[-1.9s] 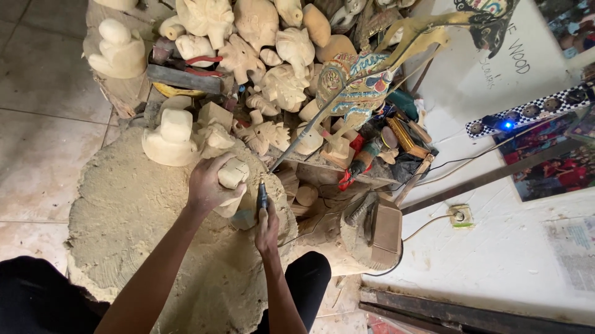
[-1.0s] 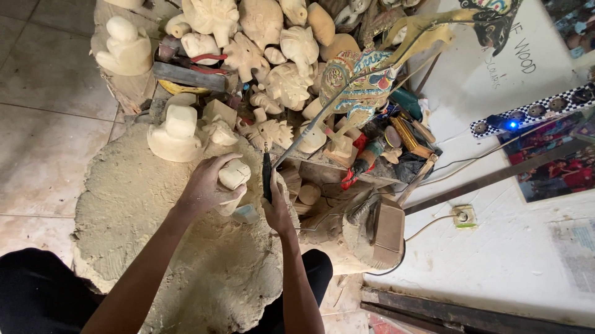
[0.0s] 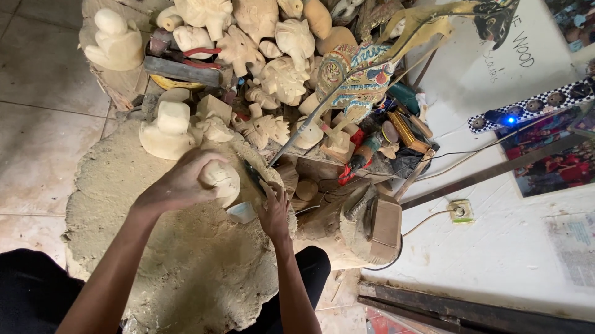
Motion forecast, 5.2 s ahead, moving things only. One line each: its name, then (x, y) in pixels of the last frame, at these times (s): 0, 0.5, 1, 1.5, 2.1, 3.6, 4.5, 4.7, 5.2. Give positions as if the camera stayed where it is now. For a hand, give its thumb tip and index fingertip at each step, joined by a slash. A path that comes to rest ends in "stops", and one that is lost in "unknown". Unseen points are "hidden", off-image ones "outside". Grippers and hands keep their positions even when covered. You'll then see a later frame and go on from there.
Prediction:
pale carved wooden figurine: (220, 182) (208, 188) (223, 186) (219, 190) (230, 184) (234, 178) (226, 186) (227, 185) (229, 182)
black rotary carving tool: (255, 176) (269, 179) stops
small piece of sandpaper: (242, 212) (243, 214) (254, 209) (254, 204) (245, 192) hidden hidden hidden hidden
left hand: (218, 195)/(226, 159) (206, 199)/(195, 176) (212, 197)/(209, 175) (213, 209)/(204, 169) (234, 208)/(217, 171) (229, 208)/(216, 172) (236, 212)/(216, 171) stops
right hand: (256, 199)/(260, 180) (240, 212)/(246, 201) (246, 208)/(250, 208) (250, 211)/(251, 212) (242, 200)/(249, 197) (217, 206)/(211, 197) (231, 175)/(234, 171) (234, 175)/(233, 167) (257, 180)/(252, 170)

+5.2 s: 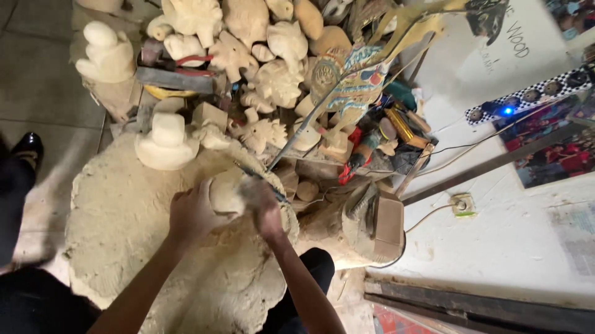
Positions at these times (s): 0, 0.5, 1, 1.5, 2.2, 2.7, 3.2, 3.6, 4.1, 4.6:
pale carved wooden figurine: (226, 191) (225, 195) (230, 195) (218, 203) (222, 190) (226, 191) (228, 191) (231, 175) (228, 180) (229, 181)
small piece of sandpaper: hidden hidden hidden (235, 181) (237, 182) (239, 180) (253, 177) (264, 164) (255, 162) hidden
left hand: (234, 219)/(215, 178) (231, 220)/(210, 182) (233, 218)/(221, 178) (221, 222)/(216, 183) (221, 210)/(218, 165) (229, 214)/(224, 168) (226, 214)/(221, 169) (237, 202)/(214, 157) (213, 156)/(220, 147) (220, 162)/(222, 170)
right hand: (254, 187)/(249, 177) (232, 191)/(232, 183) (215, 213)/(215, 206) (229, 197)/(225, 188) (234, 189)/(228, 183) (245, 183)/(236, 179) (255, 177)/(251, 174) (266, 167)/(263, 157) (254, 172)/(253, 161) (244, 183)/(237, 177)

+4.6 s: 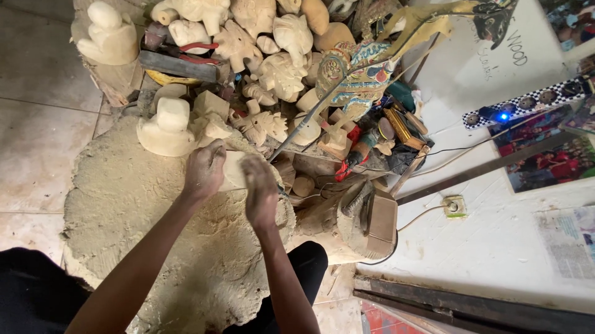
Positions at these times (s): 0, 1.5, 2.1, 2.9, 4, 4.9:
small piece of sandpaper: hidden (257, 163) (256, 167) (248, 166) (234, 178) (261, 169)
right hand: (248, 173)/(241, 167) (264, 174)/(257, 166) (262, 181)/(257, 170) (243, 182)/(230, 175) (237, 197)/(225, 184) (264, 182)/(258, 172)

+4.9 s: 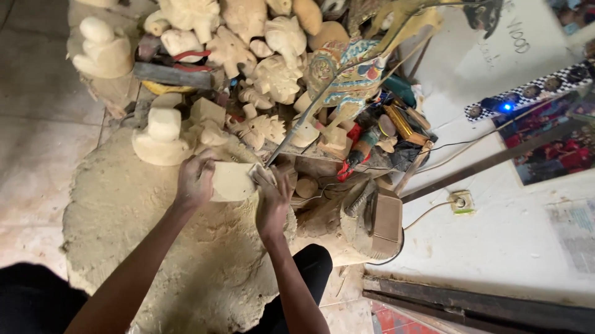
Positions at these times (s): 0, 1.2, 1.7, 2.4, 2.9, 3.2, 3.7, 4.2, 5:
pale carved wooden figurine: (231, 181) (226, 174) (229, 169) (229, 168) (228, 165) (225, 168) (232, 167) (237, 166) (238, 165)
small piece of sandpaper: (257, 173) (238, 172) (245, 171) (247, 162) (229, 175) (227, 182) (220, 175) stops
left hand: (216, 162)/(219, 171) (236, 199)/(227, 143) (235, 198)/(227, 138) (229, 202)/(228, 135) (239, 210)/(221, 140) (235, 191)/(214, 140) (229, 199)/(226, 145) (240, 202)/(237, 160) (237, 188)/(230, 139)
right hand: (261, 185)/(253, 175) (238, 187)/(230, 175) (251, 183)/(243, 175) (256, 180)/(245, 162) (237, 187)/(227, 177) (228, 190)/(227, 186) (228, 192)/(213, 185) (220, 176)/(211, 171) (218, 185)/(205, 178)

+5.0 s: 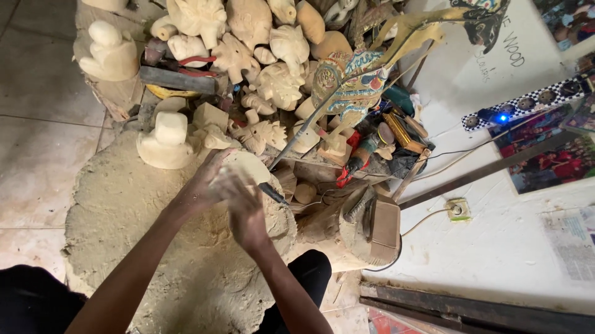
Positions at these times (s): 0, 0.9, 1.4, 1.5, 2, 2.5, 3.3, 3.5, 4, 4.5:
pale carved wooden figurine: (242, 170) (236, 172) (236, 173) (233, 173) (230, 172) (235, 175) stops
small piece of sandpaper: (224, 180) (244, 176) (256, 165) (250, 171) (251, 168) (242, 174) (235, 180) (238, 177) (240, 172) (257, 174)
left hand: (240, 193)/(235, 145) (241, 193)/(240, 147) (241, 198)/(236, 151) (240, 195)/(236, 150) (234, 195)/(227, 149) (241, 196)/(237, 149) (240, 205)/(238, 157) (240, 204)/(239, 158) (243, 202)/(241, 153) (242, 198)/(236, 153)
right hand: (222, 189)/(209, 182) (246, 182)/(240, 172) (262, 175)/(256, 166) (249, 174)/(244, 169) (264, 181)/(249, 173) (256, 177)/(235, 181) (241, 187)/(230, 179) (254, 173)/(246, 165) (248, 182)/(237, 174) (260, 179)/(257, 172)

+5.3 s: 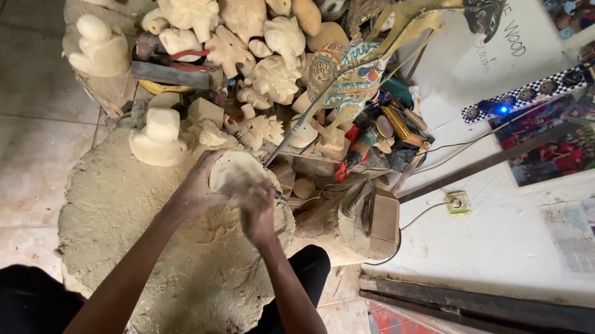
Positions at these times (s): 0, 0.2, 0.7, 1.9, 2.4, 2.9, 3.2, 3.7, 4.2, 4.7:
pale carved wooden figurine: (232, 172) (229, 170) (232, 174) (238, 162) (212, 181) (207, 179) (209, 180) (210, 183) (210, 186) (216, 189)
small piece of sandpaper: (237, 183) (240, 177) (262, 167) (228, 171) (265, 178) (237, 182) (238, 181) (244, 182) stops
left hand: (235, 199)/(227, 148) (233, 199)/(229, 150) (235, 202)/(230, 153) (242, 192)/(233, 150) (220, 201)/(221, 161) (239, 198)/(231, 172) (235, 196)/(229, 169) (233, 199)/(231, 173) (232, 203)/(234, 176) (217, 209)/(216, 176)
right hand: (241, 190)/(225, 183) (245, 187)/(230, 182) (263, 182)/(256, 171) (236, 188)/(222, 179) (267, 185)/(261, 174) (239, 193)/(236, 186) (243, 191)/(239, 188) (244, 190)/(240, 185) (247, 190)/(244, 191) (242, 194)/(238, 189)

